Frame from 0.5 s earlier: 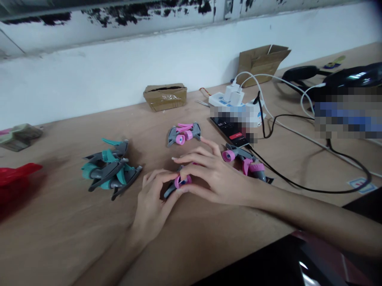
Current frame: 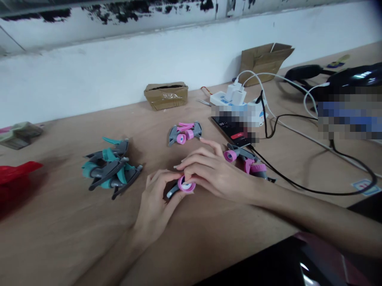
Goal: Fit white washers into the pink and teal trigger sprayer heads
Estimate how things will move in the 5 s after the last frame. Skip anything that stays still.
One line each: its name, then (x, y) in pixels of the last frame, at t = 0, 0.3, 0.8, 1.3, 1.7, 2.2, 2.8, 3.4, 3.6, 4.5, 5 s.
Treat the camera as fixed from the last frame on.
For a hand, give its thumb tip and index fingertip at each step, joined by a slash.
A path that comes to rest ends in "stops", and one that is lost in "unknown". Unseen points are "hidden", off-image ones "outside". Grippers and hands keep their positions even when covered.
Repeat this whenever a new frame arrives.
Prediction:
pink and grey trigger sprayer head: (183, 186) (184, 185) (172, 171) (167, 168) (167, 168) (169, 169) (169, 169) (180, 177) (182, 180) (178, 181) (178, 182)
white washer: (186, 186) (187, 185) (192, 166) (187, 182) (188, 181) (188, 181) (188, 180) (180, 180) (180, 185) stops
left hand: (186, 188)/(182, 180) (190, 189)/(185, 181) (175, 180)/(169, 171) (171, 177)/(164, 168) (170, 176)/(163, 168) (173, 178)/(165, 169) (173, 178)/(165, 170) (183, 186)/(178, 177) (187, 190)/(182, 181) stops
right hand: (188, 179)/(183, 180) (191, 179)/(189, 183) (197, 163)/(196, 166) (191, 182)/(188, 171) (192, 183)/(186, 179) (191, 185)/(190, 177) (188, 181)/(189, 180) (187, 177)/(184, 176) (187, 181)/(184, 180) (190, 182)/(187, 181) (189, 186)/(188, 186)

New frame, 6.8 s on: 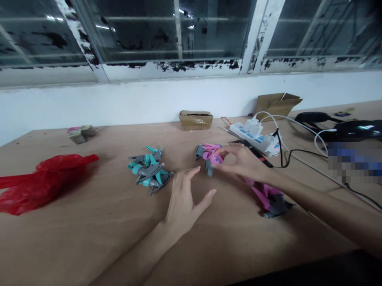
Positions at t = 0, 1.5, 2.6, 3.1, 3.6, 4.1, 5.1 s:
pink and grey trigger sprayer head: (212, 161) (208, 145) stops
pink and grey trigger sprayer head: hidden (242, 169) (211, 189) (209, 191) (213, 193) (212, 192) (217, 196)
white washer: hidden (234, 168) (212, 183) (210, 183) (215, 188) (214, 187) (221, 193)
left hand: (210, 190)/(201, 172) (204, 188)/(205, 184) (214, 195)/(212, 178) (213, 192)/(207, 185) (210, 196)/(212, 188) (212, 195)/(211, 187) (216, 200)/(217, 192)
right hand: (215, 165)/(215, 160) (235, 173)/(232, 167) (219, 193)/(215, 181) (224, 192)/(212, 187) (224, 194)/(210, 187) (222, 187)/(212, 192) (221, 196)/(221, 195)

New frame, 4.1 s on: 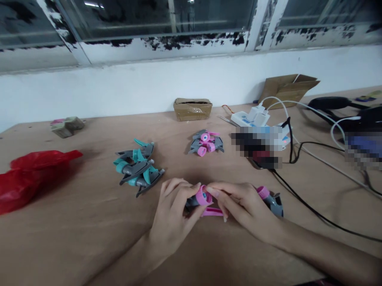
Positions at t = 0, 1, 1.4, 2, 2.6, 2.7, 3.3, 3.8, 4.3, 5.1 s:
pink and grey trigger sprayer head: (202, 200) (208, 207) (210, 204) (203, 199) (204, 199) (204, 200) (204, 203) (205, 207) (205, 205) (205, 210)
white washer: (205, 195) (212, 204) (214, 201) (211, 193) (206, 193) (206, 194) (207, 196) (208, 200) hidden hidden
left hand: (204, 200)/(203, 192) (209, 207)/(209, 198) (212, 207)/(211, 197) (210, 204)/(203, 190) (211, 203)/(203, 191) (211, 205)/(203, 192) (213, 210)/(205, 195) (216, 214)/(205, 200) (216, 212)/(204, 201) (215, 215)/(206, 203)
right hand: (215, 193)/(204, 198) (213, 206)/(215, 203) (217, 197)/(217, 203) (220, 201)/(214, 203) (215, 202)/(207, 200) (215, 201)/(208, 200) (218, 200)/(209, 197) (217, 206)/(214, 206) (215, 203)/(207, 206) (207, 209)/(208, 206)

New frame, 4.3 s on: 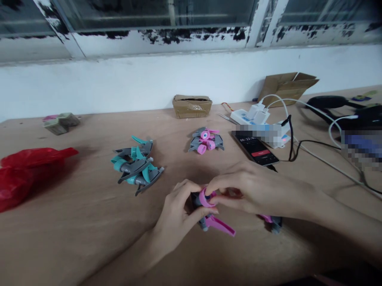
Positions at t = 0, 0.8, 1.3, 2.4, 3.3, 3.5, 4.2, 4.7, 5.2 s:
pink and grey trigger sprayer head: (206, 203) (206, 208) (205, 206) (206, 206) (208, 208) (208, 208) (212, 208) (211, 200) (214, 142)
white washer: hidden hidden (206, 201) hidden (209, 202) (209, 202) (213, 204) (215, 194) hidden
pink and grey trigger sprayer head: (273, 222) (273, 222) (273, 222) (273, 222) (273, 222) (273, 222) (273, 222) (273, 222) (274, 212)
left hand: (217, 210)/(205, 199) (216, 213)/(207, 201) (213, 209)/(204, 201) (214, 211)/(207, 201) (212, 208)/(210, 196) (210, 208)/(209, 198) (214, 210)/(213, 198) (217, 206)/(216, 187) (218, 136)/(210, 127)
right hand: (217, 201)/(208, 204) (208, 207)/(210, 205) (205, 198)/(207, 197) (214, 212)/(216, 216) (208, 214)/(196, 172) (206, 212)/(195, 178) (218, 218)/(198, 179) (242, 198)/(232, 169) (263, 228)/(253, 192)

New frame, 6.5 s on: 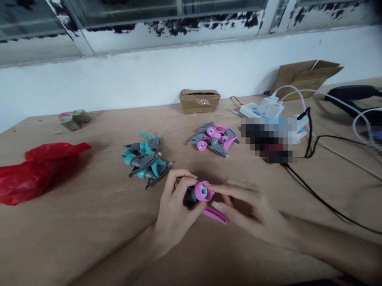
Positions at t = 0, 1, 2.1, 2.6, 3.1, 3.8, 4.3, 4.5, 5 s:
pink and grey trigger sprayer head: (202, 196) (214, 200) (214, 200) (215, 201) (217, 202) (215, 202) (213, 202) (214, 204) (211, 202)
white washer: (204, 191) (218, 197) (217, 198) (219, 199) (223, 199) (222, 195) (221, 191) (219, 196) (215, 195)
left hand: (202, 191)/(202, 188) (211, 197)/(213, 192) (213, 197)/(215, 193) (216, 200)/(215, 195) (219, 203)/(217, 197) (217, 204)/(217, 196) (223, 206)/(214, 196) (223, 207)/(214, 199) (221, 206)/(212, 198)
right hand: (218, 206)/(204, 188) (223, 222)/(218, 199) (222, 233)/(219, 198) (221, 233)/(228, 203) (224, 219)/(223, 202) (226, 198)/(222, 199) (232, 199)/(228, 197) (229, 206)/(225, 203) (228, 207)/(220, 207)

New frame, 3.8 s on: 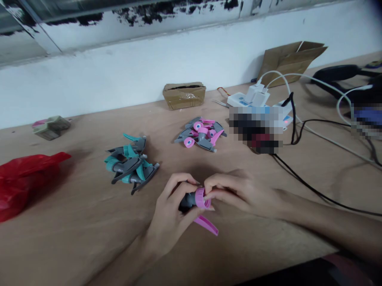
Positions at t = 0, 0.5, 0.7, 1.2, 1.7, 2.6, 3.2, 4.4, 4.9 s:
left hand: (204, 204)/(202, 196) (209, 206)/(200, 197) (209, 206)/(200, 200) (208, 206)/(198, 198) (205, 206)/(197, 199) (210, 209)/(199, 198) stops
right hand: (210, 198)/(206, 199) (216, 198)/(212, 197) (213, 206)/(208, 204) (212, 207)/(205, 208) (210, 218)/(203, 206) (206, 199)/(205, 195) (209, 205)/(202, 197) (210, 205)/(207, 198) (207, 207)/(207, 199)

